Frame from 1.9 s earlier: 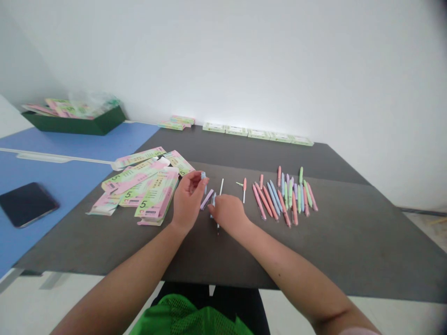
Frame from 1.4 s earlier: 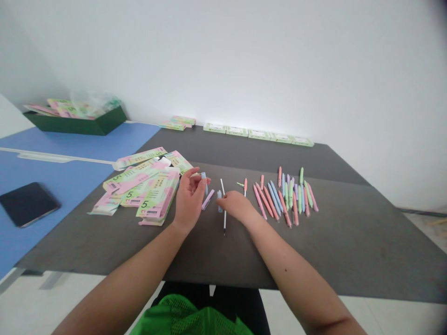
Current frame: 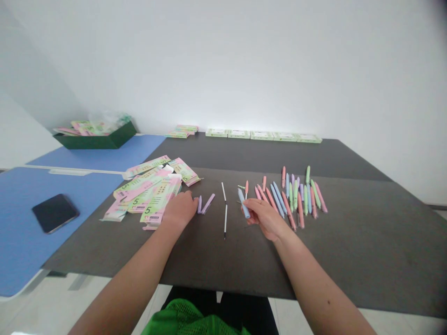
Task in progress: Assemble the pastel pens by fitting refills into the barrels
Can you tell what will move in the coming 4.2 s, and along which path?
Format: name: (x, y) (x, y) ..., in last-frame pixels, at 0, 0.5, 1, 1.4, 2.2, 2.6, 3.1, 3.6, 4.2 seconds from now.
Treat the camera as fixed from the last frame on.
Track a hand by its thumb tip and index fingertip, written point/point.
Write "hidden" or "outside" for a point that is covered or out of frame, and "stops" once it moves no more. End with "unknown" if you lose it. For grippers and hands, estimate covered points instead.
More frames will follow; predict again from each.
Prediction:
blue pen barrel with clip: (244, 204) (253, 197) (269, 187) (269, 187) (246, 200) (244, 222) stops
green pen: (308, 175) (308, 175) (308, 175) (308, 175) (308, 175) (308, 175) (308, 175) (315, 179) (327, 187)
left hand: (197, 197)/(192, 198) (193, 179)/(192, 180) (242, 189)/(243, 186) (241, 190)/(239, 191) (235, 189)/(234, 196) (229, 193)/(228, 199) stops
right hand: (243, 201)/(247, 213) (250, 196)/(252, 206) (266, 185)/(266, 193) (266, 184)/(266, 194) (243, 199)/(246, 210) (241, 226)/(246, 228) (319, 169)/(318, 172) unknown

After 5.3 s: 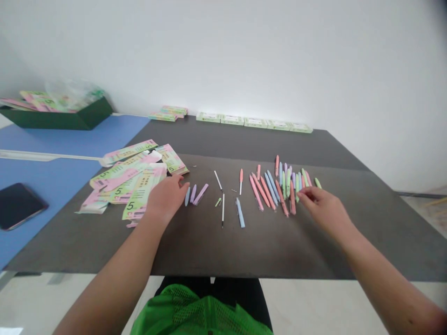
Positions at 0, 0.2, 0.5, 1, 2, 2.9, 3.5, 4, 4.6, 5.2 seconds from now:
left hand: (189, 183)/(184, 180) (193, 192)/(188, 188) (196, 193)/(192, 192) (198, 188)/(191, 179) (206, 188)/(205, 181) (242, 197)/(247, 186) (241, 197)/(246, 186) (241, 197)/(245, 186) (237, 195)/(242, 185) (237, 195)/(241, 185)
right hand: (300, 195)/(298, 197) (252, 211)/(250, 205) (238, 219)/(234, 201) (245, 218)/(242, 207) (258, 224)/(256, 204) (277, 213)/(277, 197) (293, 207)/(292, 194) (311, 201)/(315, 190) (307, 178)/(303, 181) (288, 177)/(291, 174)

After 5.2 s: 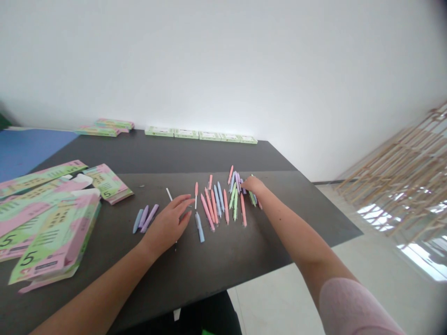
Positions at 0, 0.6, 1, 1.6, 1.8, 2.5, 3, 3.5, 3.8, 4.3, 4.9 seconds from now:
purple pen barrel: (238, 180) (243, 172) (239, 172) (239, 168) (228, 168) (191, 185) (195, 186) (206, 178) (197, 185) (192, 195) (191, 197)
purple pen front section: hidden hidden hidden (236, 177) (225, 172) (178, 196) (183, 198) (172, 191) (175, 191) (158, 185) (167, 187)
white pen refill: hidden hidden hidden (239, 188) (229, 185) (198, 200) (201, 200) (190, 190) (189, 195) (175, 189) hidden
left hand: (190, 212)/(195, 201) (189, 211)/(194, 200) (180, 204)/(186, 192) (176, 197)/(179, 187) (183, 192)/(185, 185) (180, 194)/(181, 197) (182, 196)/(185, 197) (171, 190)/(173, 190) (176, 191)/(180, 191) (160, 183)/(164, 185) (178, 188)/(180, 190)
right hand: (242, 185)/(244, 182) (239, 180)/(242, 178) (237, 179)/(240, 177) (239, 176)/(241, 173) (228, 178)/(228, 175) (187, 195)/(189, 196) (190, 195)/(194, 195) (205, 184)/(206, 189) (196, 189)/(197, 195) (195, 196)/(195, 197) (193, 200)/(191, 201)

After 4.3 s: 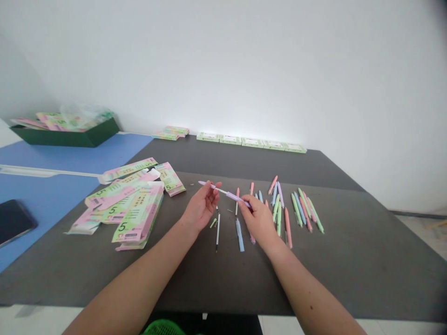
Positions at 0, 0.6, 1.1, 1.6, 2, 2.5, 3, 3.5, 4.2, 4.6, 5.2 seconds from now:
purple pen barrel: (237, 199) (235, 201) (238, 203) (243, 212) (236, 203) (242, 200) (243, 201) (282, 223) (281, 221) (235, 212) (235, 212)
purple pen front section: (208, 185) (217, 188) (220, 190) (225, 192) (217, 186) (204, 180) (203, 184) (207, 182) (208, 182) (205, 185) (203, 184)
left hand: (210, 183)/(213, 186) (227, 191)/(227, 193) (228, 194)/(231, 194) (233, 198)/(236, 198) (225, 190)/(227, 190) (213, 183)/(215, 182) (208, 186)/(211, 185) (210, 183)/(215, 182) (210, 185)/(215, 183) (207, 186)/(210, 184) (206, 184)/(209, 183)
right hand: (240, 202)/(238, 202) (237, 205)/(234, 205) (236, 206)/(235, 209) (239, 204)/(236, 217) (239, 204)/(236, 212) (243, 201)/(240, 208) (243, 203)/(239, 203) (275, 228)/(275, 219) (269, 221)/(265, 213) (240, 210)/(238, 213) (239, 207)/(236, 210)

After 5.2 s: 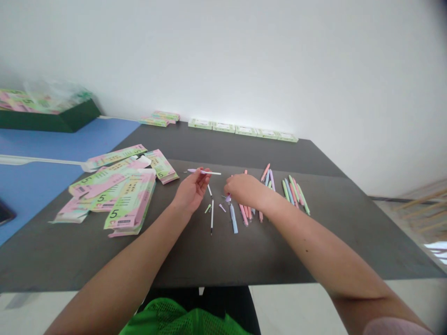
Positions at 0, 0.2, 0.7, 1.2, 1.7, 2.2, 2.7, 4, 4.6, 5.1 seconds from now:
purple pen barrel: (228, 198) (230, 191) (242, 180) (234, 189) (237, 189) (242, 186) (244, 186) (240, 190) (246, 181) (229, 194)
purple pen front section: (196, 171) (197, 171) (205, 173) (207, 173) (202, 169) (201, 165) (205, 168) (207, 168) (211, 175) (198, 169)
white pen refill: (212, 173) (212, 173) (221, 181) (222, 185) (225, 184) (232, 177) (232, 178) (226, 183) (227, 186) (216, 179)
left hand: (200, 171)/(203, 170) (200, 171)/(203, 170) (210, 174)/(213, 174) (214, 175)/(216, 176) (203, 170)/(206, 169) (198, 167)/(204, 162) (202, 168)/(209, 164) (216, 173)/(219, 173) (218, 176)/(220, 178) (206, 169)/(209, 171)
right hand: (232, 193)/(230, 196) (235, 187)/(233, 190) (240, 177)/(237, 185) (230, 192)/(236, 202) (234, 193)/(239, 203) (239, 190)/(244, 200) (240, 190)/(246, 203) (236, 194)/(233, 197) (244, 185)/(236, 191) (231, 196)/(231, 198)

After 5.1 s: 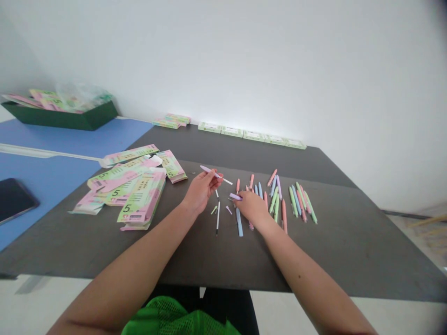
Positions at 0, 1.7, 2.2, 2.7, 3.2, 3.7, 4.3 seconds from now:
purple pen barrel: (235, 196) (235, 201) (250, 194) (261, 188) stops
purple pen front section: (208, 170) hidden hidden (232, 199) stops
white pen refill: (225, 181) (228, 220) stops
small purple pen plunger: (228, 209) (231, 212) (233, 210) (240, 187) (248, 194) stops
left hand: (215, 171)/(218, 173) (229, 203)/(226, 197) (231, 209)/(231, 210) (236, 188)/(237, 188) (244, 197)/(245, 197) (241, 196)/(242, 196) (241, 196)/(242, 195)
right hand: (238, 199)/(237, 201) (240, 204)/(240, 204) (247, 199)/(245, 199) (252, 193)/(249, 193) (255, 188)/(253, 193) stops

